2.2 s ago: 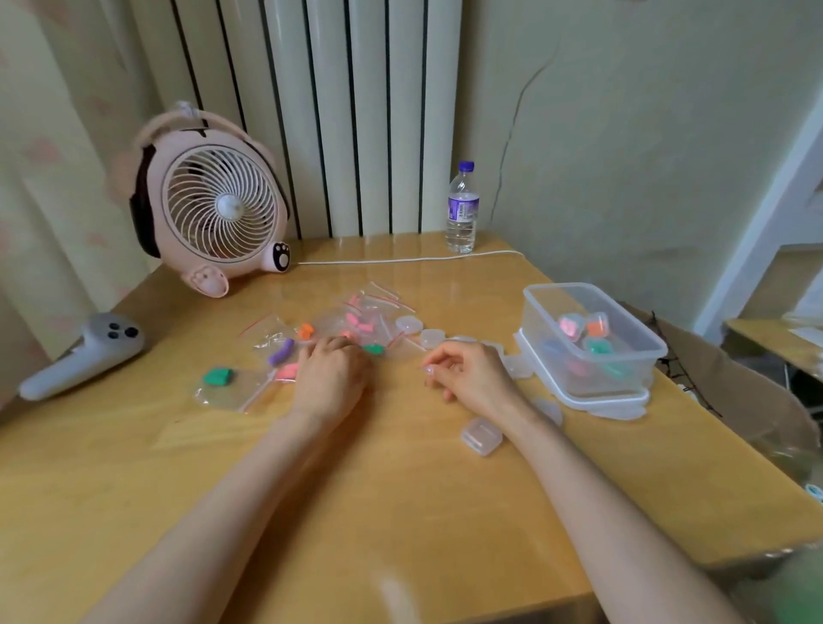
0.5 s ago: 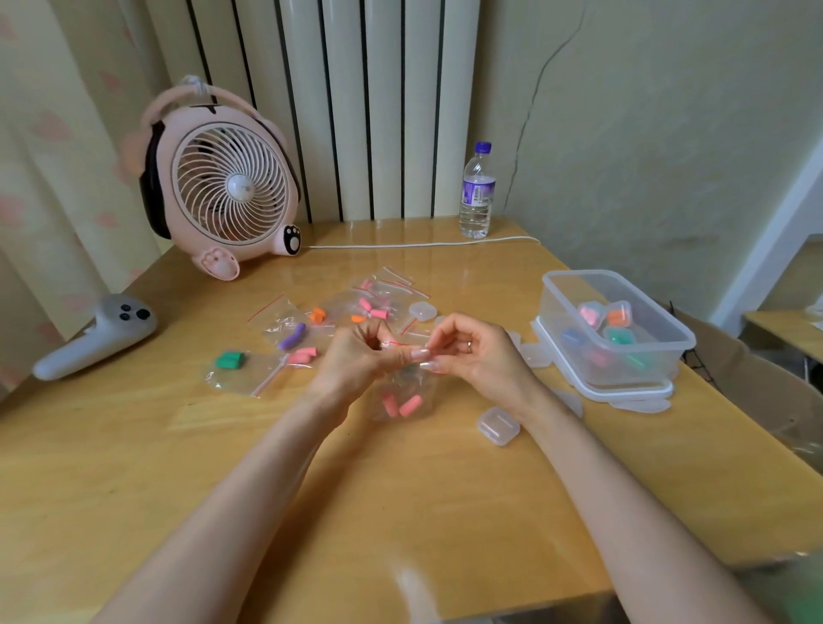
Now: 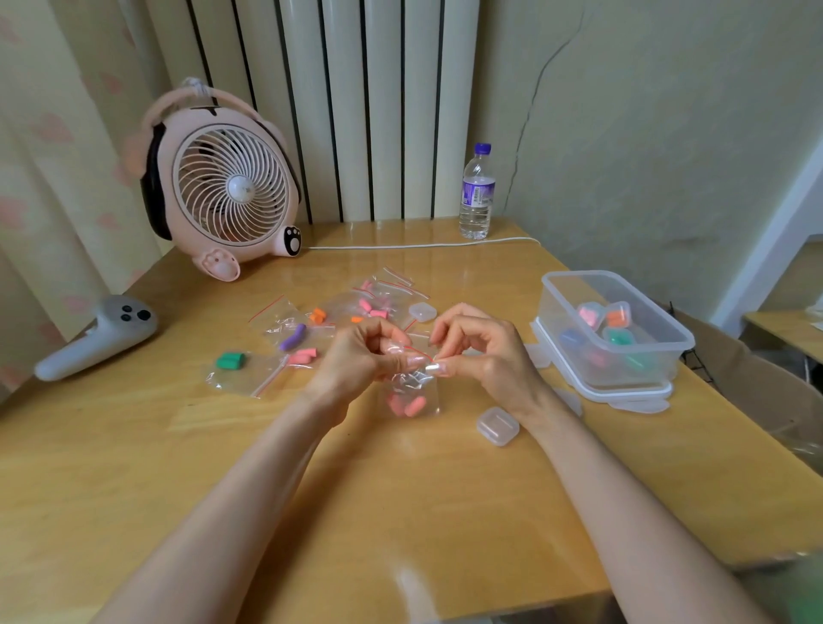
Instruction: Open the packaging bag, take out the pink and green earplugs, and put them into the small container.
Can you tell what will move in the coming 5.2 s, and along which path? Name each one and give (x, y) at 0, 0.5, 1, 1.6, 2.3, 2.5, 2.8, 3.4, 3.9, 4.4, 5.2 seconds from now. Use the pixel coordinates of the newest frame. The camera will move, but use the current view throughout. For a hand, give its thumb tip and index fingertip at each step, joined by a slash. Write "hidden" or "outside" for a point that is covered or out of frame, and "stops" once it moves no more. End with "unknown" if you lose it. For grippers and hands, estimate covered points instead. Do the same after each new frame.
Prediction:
clear zip bag: (413, 386) (416, 401) (415, 340) (433, 354) (434, 346) (424, 348) (422, 349) (403, 340) (332, 344) hidden hidden
pink foam earplug: (396, 404) (399, 422) (435, 362) (466, 360) hidden hidden hidden (352, 371) (352, 371) (350, 368) (347, 365)
pink foam earplug: (415, 407) (420, 426) (444, 342) (461, 341) (427, 358) (417, 363) (402, 370) (393, 380) (393, 380) (393, 380) hidden
small clear plastic case: (498, 426) (498, 426) (498, 426) (498, 426) (498, 426) (498, 426) (498, 426) (498, 426) (498, 426) (444, 375) (315, 315)
left hand: (422, 365)/(410, 349) (421, 357)/(420, 349) (384, 324)/(375, 335) (399, 346)/(376, 336) (445, 373)/(431, 333) (443, 368)/(427, 329) (423, 376)/(413, 342) (367, 323)/(361, 336) (336, 316)/(302, 293) (389, 363)/(397, 354) (341, 326)/(329, 301)
right hand: (435, 373)/(443, 368) (430, 361)/(445, 363) (442, 351)/(445, 331) (469, 337)/(472, 310) (453, 338)/(443, 317) (440, 354)/(426, 336) (441, 338)/(444, 337) (452, 343)/(454, 324) (449, 366)/(458, 359) (420, 367)/(431, 351) (349, 376)/(346, 360)

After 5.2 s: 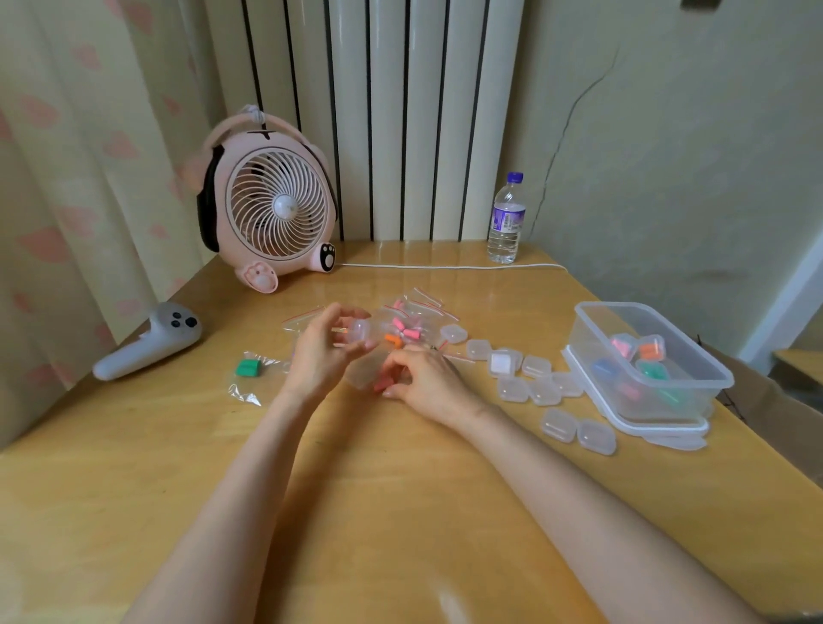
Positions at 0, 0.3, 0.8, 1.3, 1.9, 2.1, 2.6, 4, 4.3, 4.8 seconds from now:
clear zip bag: hidden hidden hidden hidden hidden hidden hidden (504, 365) (598, 398) outside
pink foam earplug: (383, 382) (389, 374) (421, 375) (455, 376) (458, 370) (453, 379) (445, 381) hidden hidden hidden
pink foam earplug: hidden hidden (427, 397) (442, 382) (443, 378) (443, 386) (449, 388) hidden hidden hidden
small clear plastic case: (356, 332) (366, 333) (389, 345) (410, 366) (427, 373) (427, 373) (441, 378) (646, 351) hidden hidden
left hand: (379, 344)/(369, 319) (384, 349)/(373, 317) (408, 367)/(399, 335) (429, 389)/(406, 360) (440, 403)/(416, 364) (442, 401)/(420, 360) (450, 406)/(426, 365) (488, 351)/(493, 359) (600, 368)/(598, 375) outside
right hand: (383, 392)/(380, 377) (389, 374)/(395, 374) (421, 402)/(417, 399) (438, 384)/(444, 375) (438, 380)/(442, 369) (441, 389)/(437, 377) (444, 350)/(453, 353) (648, 323)/(656, 299) (629, 388)/(624, 374) outside

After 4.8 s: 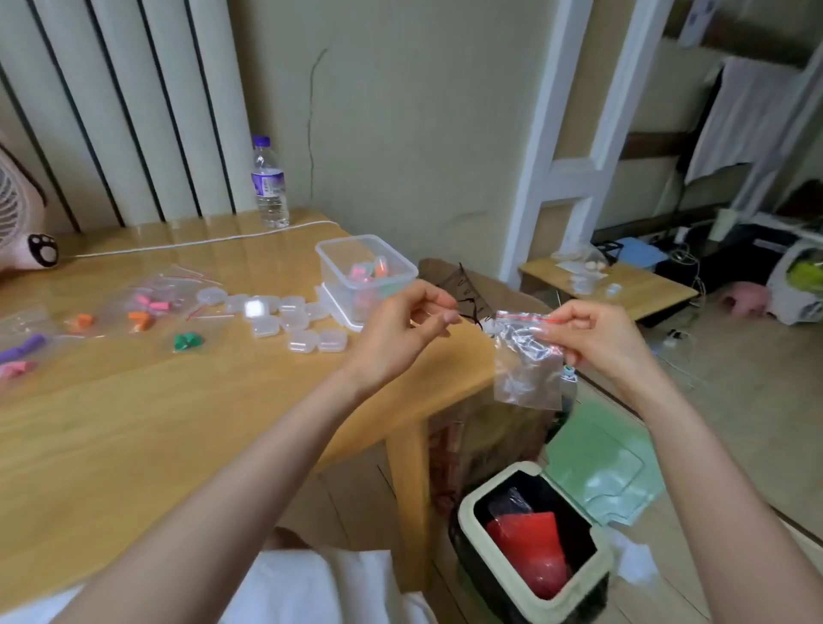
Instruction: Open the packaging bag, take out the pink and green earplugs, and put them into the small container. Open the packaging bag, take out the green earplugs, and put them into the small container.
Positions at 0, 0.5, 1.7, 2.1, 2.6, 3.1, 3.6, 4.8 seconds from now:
clear zip bag: (529, 362) (559, 482) hidden hidden hidden hidden hidden hidden
clear zip bag: (195, 332) (195, 332) (195, 332) (200, 335) (172, 295) (185, 369) (183, 360) (163, 358)
green foam earplug: (181, 342) (181, 342) (181, 342) (186, 344) (154, 312) (193, 377) (193, 374) (150, 378)
green foam earplug: (193, 340) (193, 340) (193, 340) (197, 342) (163, 309) (205, 379) (206, 374) (168, 382)
left hand: (450, 313)/(452, 309) (506, 344)/(508, 338) (346, 334)/(340, 325) (203, 348)/(191, 328) (141, 305)/(142, 310) (178, 328)/(186, 332) (184, 326)/(191, 332) (182, 327)/(173, 322)
right hand: (535, 334)/(540, 333) (580, 482)/(572, 477) (377, 298)/(367, 297) (224, 327)/(210, 325) (199, 309)/(212, 284) (192, 341)/(194, 322) (198, 330)/(194, 313) (191, 347)/(187, 339)

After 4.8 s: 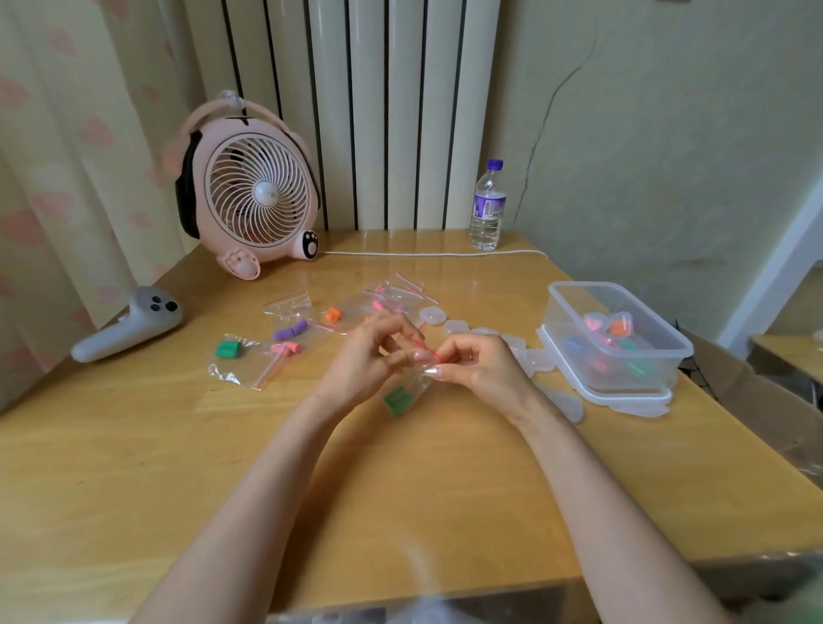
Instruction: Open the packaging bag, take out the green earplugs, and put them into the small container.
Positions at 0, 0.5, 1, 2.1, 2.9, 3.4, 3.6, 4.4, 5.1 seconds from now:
clear zip bag: (410, 383) (415, 365) (412, 368) (437, 354) (346, 346) (335, 346) stops
green foam earplug: (393, 399) (417, 383) (433, 367) (420, 395) (394, 361) stops
green foam earplug: (403, 404) (428, 383) (441, 360) (436, 390) stops
small clear plastic case: hidden hidden hidden (484, 371) (480, 363) (451, 334) (432, 341) (417, 350) (370, 330)
left hand: (426, 354)/(423, 349) (401, 318)/(394, 333) (378, 342)/(377, 362) (422, 360)/(422, 353) (359, 332)/(333, 324) (426, 367)/(420, 344) (444, 364)/(424, 335) (428, 366)/(415, 338) (385, 339)/(361, 322)
right hand: (427, 374)/(430, 368) (433, 360)/(434, 324) (454, 358)/(443, 351) (462, 328)/(466, 334) (484, 360)/(466, 349) (445, 340)/(450, 320) (430, 347)/(430, 317) (424, 344)/(425, 337) (395, 361)/(391, 354)

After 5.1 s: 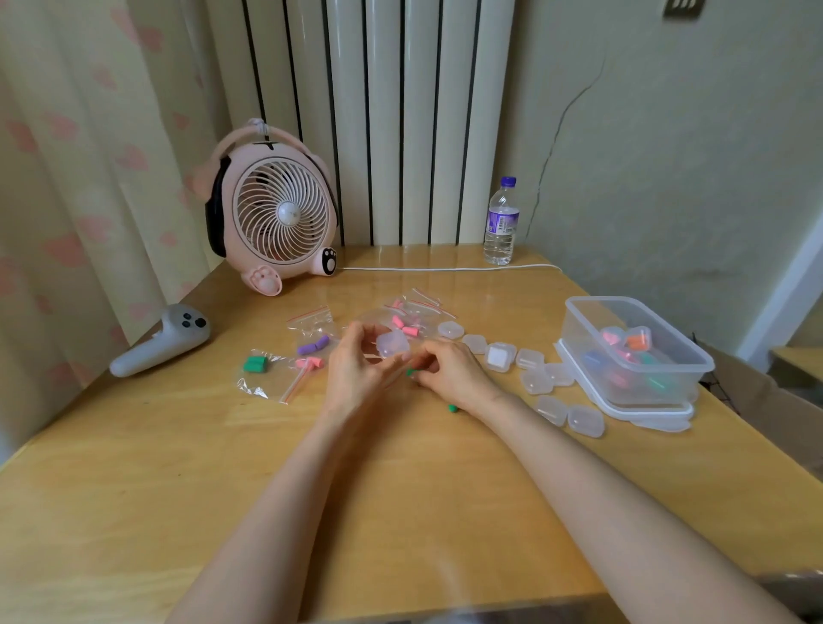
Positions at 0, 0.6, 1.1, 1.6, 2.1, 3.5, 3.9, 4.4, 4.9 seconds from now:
clear zip bag: (361, 361) (361, 361) (361, 361) (361, 361) (361, 361) (495, 376) (622, 419) outside outside
green foam earplug: (411, 373) (437, 370) (462, 367) (446, 369) (450, 375) hidden hidden hidden hidden
green foam earplug: (453, 408) (448, 394) (458, 381) (445, 383) (454, 384) hidden hidden hidden hidden
small clear plastic case: (392, 345) (405, 341) (438, 371) (434, 371) (447, 375) (621, 338) hidden hidden hidden
left hand: (407, 354)/(383, 337) (421, 350)/(399, 337) (444, 389)/(434, 363) (457, 395)/(432, 367) (459, 395)/(438, 360) (479, 365)/(490, 371) (585, 369)/(593, 367) (791, 439)/(812, 451) outside
right hand: (416, 375)/(412, 368) (448, 401)/(441, 392) (454, 377)/(457, 366) (440, 377)/(444, 370) (451, 370)/(450, 364) (622, 314)/(631, 292) (621, 376)/(625, 372) outside outside

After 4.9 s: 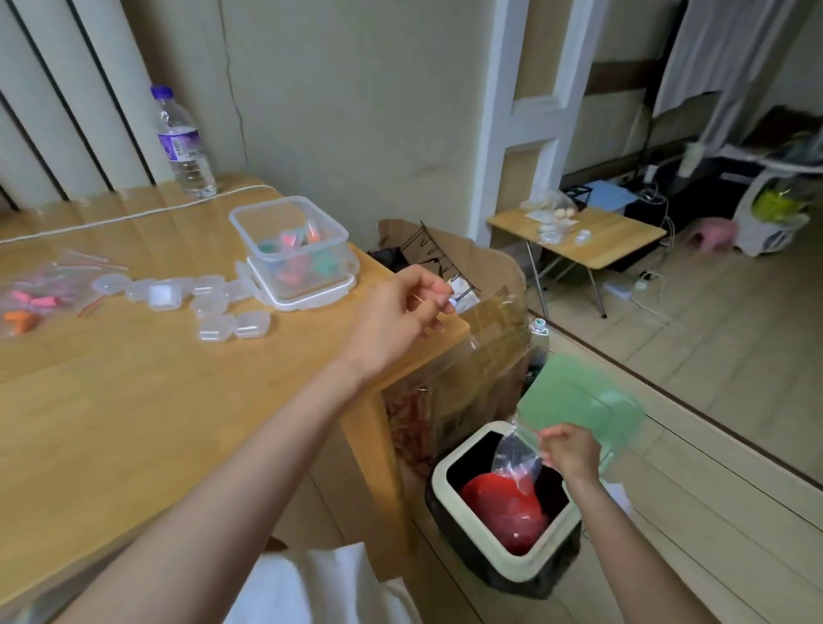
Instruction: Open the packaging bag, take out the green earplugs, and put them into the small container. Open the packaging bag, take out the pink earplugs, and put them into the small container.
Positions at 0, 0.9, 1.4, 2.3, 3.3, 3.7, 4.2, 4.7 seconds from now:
zip bag of pink earplugs: (36, 299) (36, 299) (36, 299) (34, 290) (54, 362) (84, 355) stops
left hand: (438, 294)/(447, 297) (388, 285)/(390, 281) (208, 306)/(206, 302) (40, 316)/(48, 308) (40, 324)/(6, 315) (40, 326)/(24, 308) (53, 323)/(20, 320) (46, 312)/(35, 318)
right hand: (543, 445)/(536, 439) (489, 279)/(478, 270) (252, 260)/(239, 259) (115, 296)/(92, 292) (56, 327)/(24, 305) (71, 309)/(60, 303) (54, 311)/(63, 303) (50, 302)/(58, 296)

